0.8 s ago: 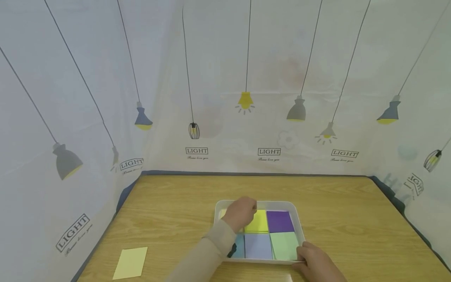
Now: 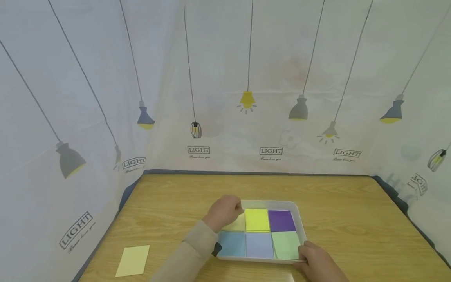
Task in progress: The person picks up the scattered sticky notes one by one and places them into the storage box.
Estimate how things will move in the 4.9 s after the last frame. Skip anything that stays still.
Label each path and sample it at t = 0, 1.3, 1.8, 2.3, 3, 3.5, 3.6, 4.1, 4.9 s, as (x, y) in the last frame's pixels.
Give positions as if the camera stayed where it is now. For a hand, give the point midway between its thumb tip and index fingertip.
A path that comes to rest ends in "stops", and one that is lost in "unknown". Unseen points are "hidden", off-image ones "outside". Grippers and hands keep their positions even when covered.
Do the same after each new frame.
pale yellow sticky note: (133, 261) (133, 261) (133, 261) (133, 261) (134, 261) (134, 259) (134, 258) (139, 257) (171, 235)
left hand: (241, 209) (207, 221) (185, 229) (168, 237) (155, 243) (155, 243) (155, 243) (158, 237) (186, 220)

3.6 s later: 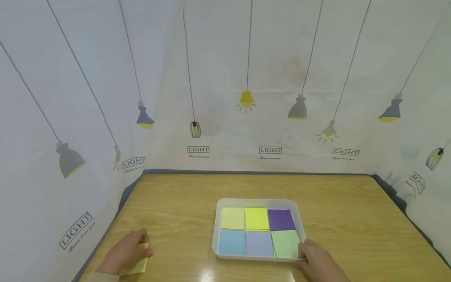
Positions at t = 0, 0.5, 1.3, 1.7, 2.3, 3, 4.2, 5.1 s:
pale yellow sticky note: (135, 258) (140, 256) (171, 234) (184, 226) (206, 219) (229, 216) (234, 219) hidden
left hand: (155, 243) (158, 237) (186, 219) (198, 212) (219, 205) (238, 201) (244, 205) unknown

